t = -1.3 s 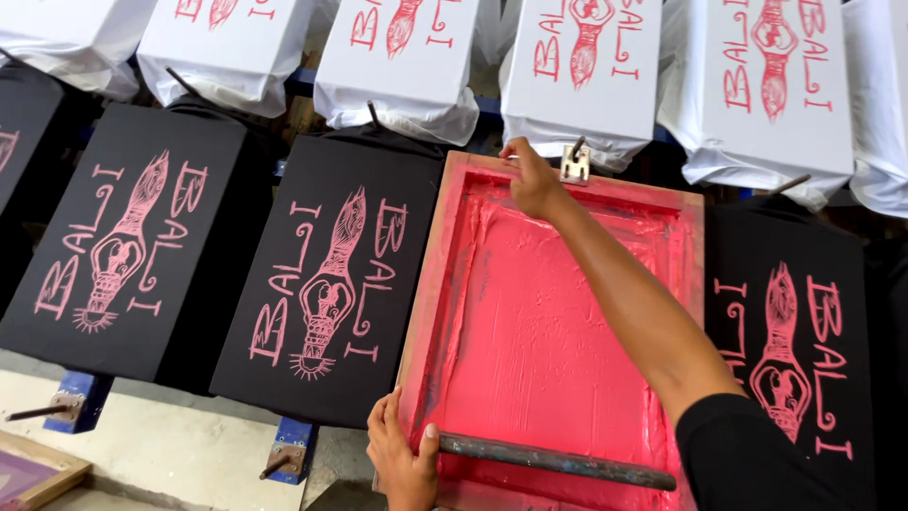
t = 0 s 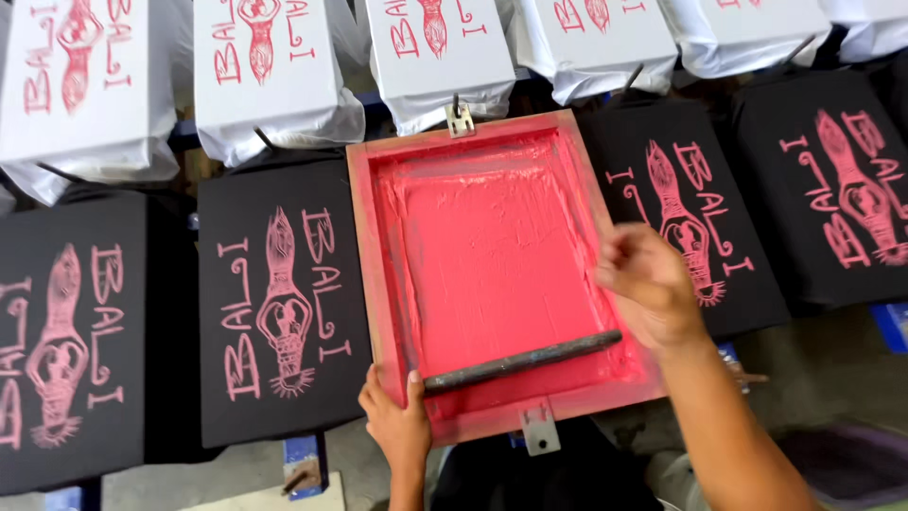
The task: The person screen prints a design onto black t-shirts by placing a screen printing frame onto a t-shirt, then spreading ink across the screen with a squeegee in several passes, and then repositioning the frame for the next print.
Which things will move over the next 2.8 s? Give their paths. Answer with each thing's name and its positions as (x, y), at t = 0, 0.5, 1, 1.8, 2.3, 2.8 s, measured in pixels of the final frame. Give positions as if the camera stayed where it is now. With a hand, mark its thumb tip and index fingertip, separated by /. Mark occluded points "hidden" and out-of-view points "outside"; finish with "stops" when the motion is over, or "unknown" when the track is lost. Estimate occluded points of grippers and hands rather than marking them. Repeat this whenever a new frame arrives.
wooden screen printing frame with pink ink: (497, 277) (497, 283) (482, 276) (467, 254) (463, 246) (463, 246)
dark-handled squeegee: (522, 362) (524, 383) (505, 383) (489, 350) (481, 350) (451, 141)
left hand: (411, 377)/(371, 367) (421, 383)/(373, 353) (378, 407)/(330, 373) (388, 369)/(343, 352) (417, 384)/(369, 354) (387, 172)/(386, 146)
right hand: (603, 286)/(613, 247) (637, 312)/(639, 340) (650, 327)/(643, 353) (609, 318)/(610, 330) (534, 368)/(544, 322) (499, 153)/(513, 123)

